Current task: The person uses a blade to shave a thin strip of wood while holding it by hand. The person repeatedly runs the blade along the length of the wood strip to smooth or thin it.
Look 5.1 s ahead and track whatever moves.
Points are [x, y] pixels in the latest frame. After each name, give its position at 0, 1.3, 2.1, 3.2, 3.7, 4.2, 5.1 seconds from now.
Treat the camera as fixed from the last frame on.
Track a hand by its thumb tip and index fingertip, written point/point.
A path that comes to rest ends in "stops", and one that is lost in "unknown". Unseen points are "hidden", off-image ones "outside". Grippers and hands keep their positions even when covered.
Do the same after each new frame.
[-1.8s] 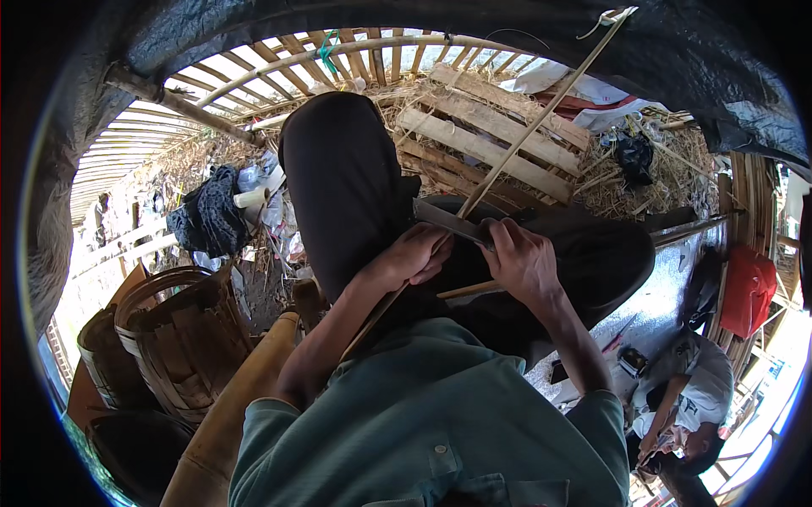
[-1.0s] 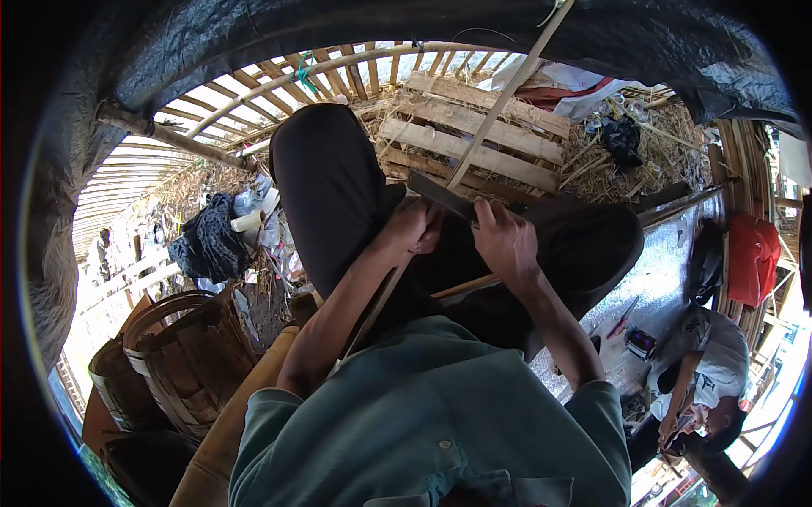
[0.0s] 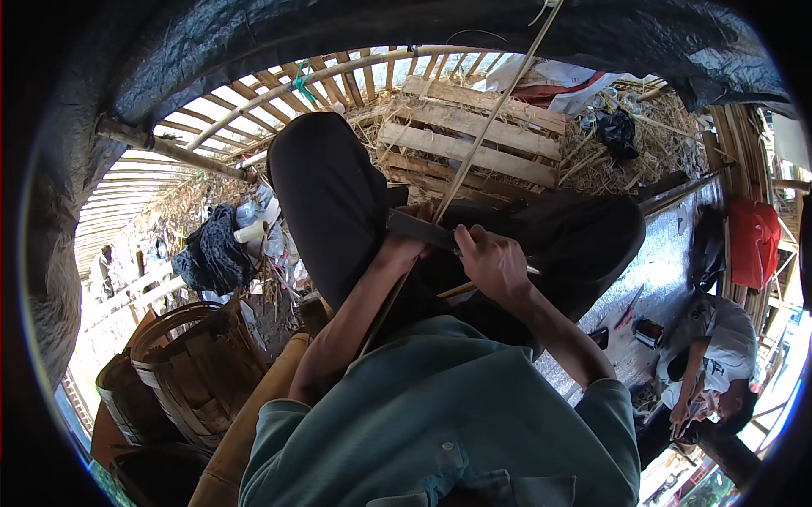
long thin bamboo strip: [463, 170] [440, 160] [450, 152] [440, 166] [440, 166] [455, 137] [456, 109]
knife with dark blade and metal handle: [452, 241] [442, 234] [460, 206] [485, 145] [494, 134] [510, 101] [546, 59]
left hand: [434, 203]/[437, 219] [411, 201]/[404, 230] [418, 199]/[416, 230] [417, 198]/[414, 228] [416, 198]/[414, 226] [415, 191]/[414, 224] [409, 189]/[402, 223]
right hand: [469, 233]/[470, 226] [452, 231]/[453, 225] [466, 196]/[471, 188] [497, 140]/[502, 129] [504, 122]/[507, 118] [522, 95]/[513, 81] [533, 54]/[535, 46]

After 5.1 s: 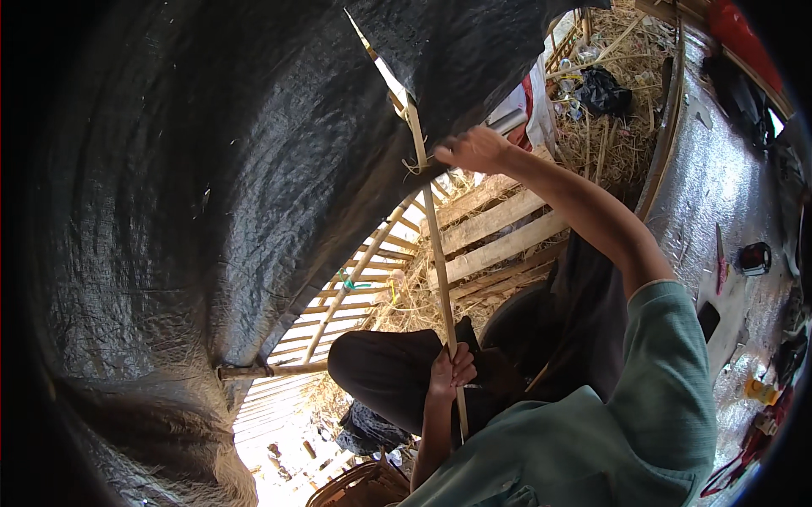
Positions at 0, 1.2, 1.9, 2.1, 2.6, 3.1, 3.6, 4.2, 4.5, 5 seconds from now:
long thin bamboo strip: [438, 253] [439, 232] [439, 246] [438, 246] [437, 246] [438, 244] [437, 243] [442, 252] [445, 255] [449, 257]
knife with dark blade and metal handle: [459, 152] [466, 145] [460, 143] [460, 159] [457, 141] [452, 162] [450, 148] [451, 163] [457, 179] [455, 167]
left hand: [444, 334]/[454, 359] [448, 327]/[457, 352] [445, 329]/[454, 353] [443, 329]/[454, 353] [444, 330]/[454, 353] [445, 327]/[454, 352] [442, 327]/[453, 351] [450, 360]/[460, 382] [459, 379]/[469, 394] [458, 378]/[468, 389]
right hand: [448, 159]/[442, 154] [466, 156]/[474, 147] [473, 151]/[466, 144] [473, 145]/[465, 138] [468, 136]/[459, 132] [448, 175]/[463, 150] [443, 158]/[463, 137] [456, 175]/[461, 153] [459, 183]/[462, 159] [451, 174]/[462, 152]

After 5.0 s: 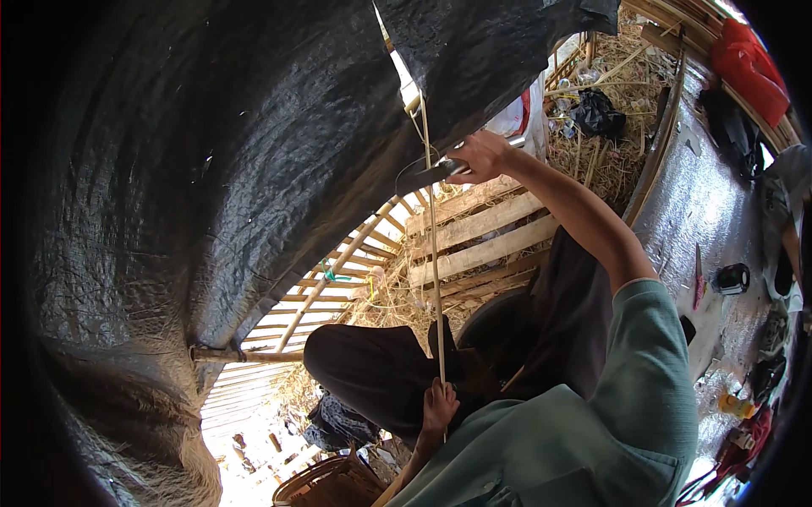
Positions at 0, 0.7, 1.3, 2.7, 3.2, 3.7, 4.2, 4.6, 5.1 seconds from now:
knife with dark blade and metal handle: [452, 166] [446, 194] [450, 183] [455, 228] [458, 188] [448, 200] [466, 128] [461, 133] [460, 188]
left hand: [435, 374]/[445, 385] [423, 274]/[438, 290] [428, 312]/[439, 339] [426, 320]/[436, 348] [428, 318]/[439, 346] [429, 338]/[441, 364] [436, 369]/[448, 395] stops
right hand: [448, 172]/[460, 153] [446, 208]/[449, 179] [445, 198]/[450, 169] [459, 237]/[464, 205] [452, 192]/[473, 179] [442, 207]/[457, 183] [445, 147]/[468, 143] [453, 148]/[473, 142] [457, 193]/[469, 170]

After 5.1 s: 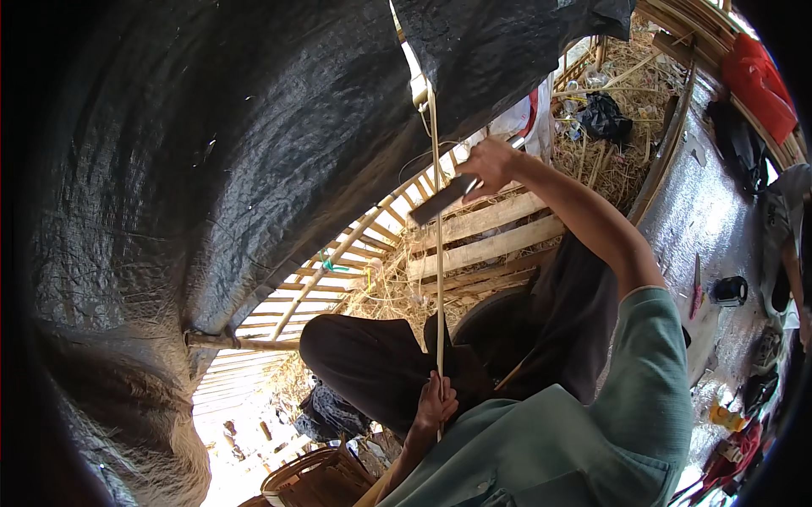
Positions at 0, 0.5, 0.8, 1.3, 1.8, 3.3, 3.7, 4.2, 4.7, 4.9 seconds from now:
long thin bamboo strip: [439, 243] [437, 244] [434, 243] [438, 246] [432, 255] [421, 262] [427, 254] [433, 258] [432, 272] [433, 275]
knife with dark blade and metal handle: [464, 184] [465, 174] [458, 190] [454, 155] [443, 193] [454, 274] [458, 271] [461, 196] [446, 244] [445, 245]
left hand: [427, 366]/[443, 392] [428, 353]/[447, 374] [427, 330]/[439, 353] [428, 330]/[440, 354] [422, 315]/[434, 339] [428, 305]/[429, 302] [435, 303]/[435, 302] [439, 303]/[449, 311] [440, 306]/[435, 309] [439, 306]/[435, 309]
right hand: [461, 189]/[474, 166] [467, 189]/[480, 165] [454, 195]/[467, 174] [450, 165]/[468, 152] [440, 210]/[465, 186] [453, 284]/[466, 252] [458, 284]/[466, 252] [446, 213]/[473, 211] [446, 259]/[463, 236] [443, 260]/[463, 237]

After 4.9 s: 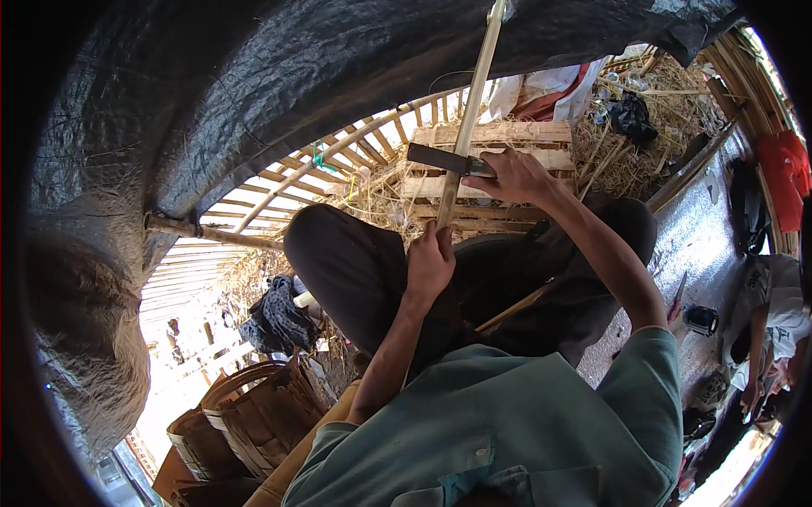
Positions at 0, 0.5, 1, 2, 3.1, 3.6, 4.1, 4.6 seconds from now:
long thin bamboo strip: [449, 193] [452, 183] [451, 176] [451, 166] hidden [454, 173] [455, 176] [450, 181]
knife with dark blade and metal handle: [472, 166] [470, 207] [489, 154] [472, 186] [495, 166] [477, 193] [474, 223] [489, 154]
right hand: [467, 180]/[491, 164] [471, 222]/[484, 189] [481, 174]/[500, 153] [470, 202]/[485, 172] [488, 183]/[503, 164] [470, 212]/[482, 184] [471, 218]/[488, 193] [478, 171]/[497, 149]

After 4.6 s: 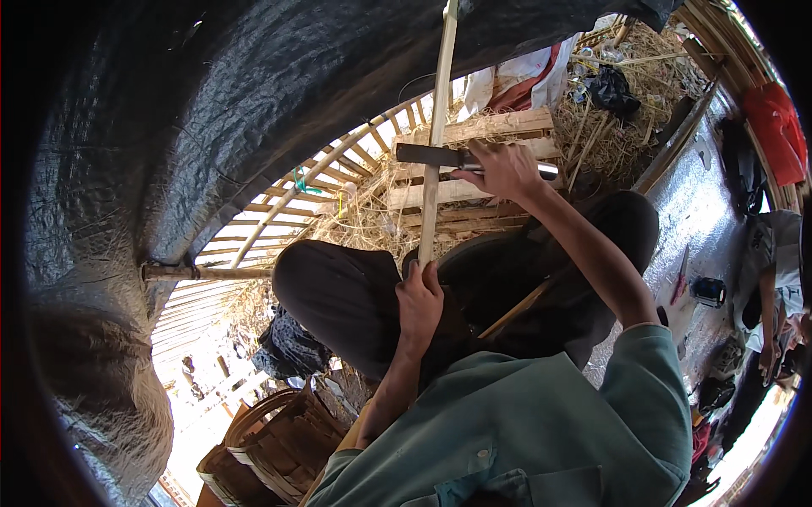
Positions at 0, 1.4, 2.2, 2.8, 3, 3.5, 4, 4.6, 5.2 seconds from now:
long thin bamboo strip: [430, 194] [440, 176] [432, 188] [427, 159] [420, 146] [414, 154] [427, 158] [448, 149] [445, 157]
knife with dark blade and metal handle: [466, 160] [460, 186] [456, 169] [472, 80] [442, 158] [450, 128] [486, 88] [466, 167] [470, 92]
left hand: [435, 262]/[426, 269] [433, 302]/[426, 307] [430, 293]/[423, 300] [422, 302]/[413, 299] [419, 304]/[407, 299] [415, 298]/[405, 296] [419, 266]/[400, 247] [444, 188]/[449, 199] [443, 195]/[448, 200]
right hand: [456, 180]/[474, 154] [456, 205]/[468, 172] [453, 189]/[468, 162] [444, 112]/[461, 96] [443, 171]/[447, 143] [437, 141]/[449, 124] [468, 88]/[490, 80] [457, 179]/[464, 142] [465, 98]/[480, 91]

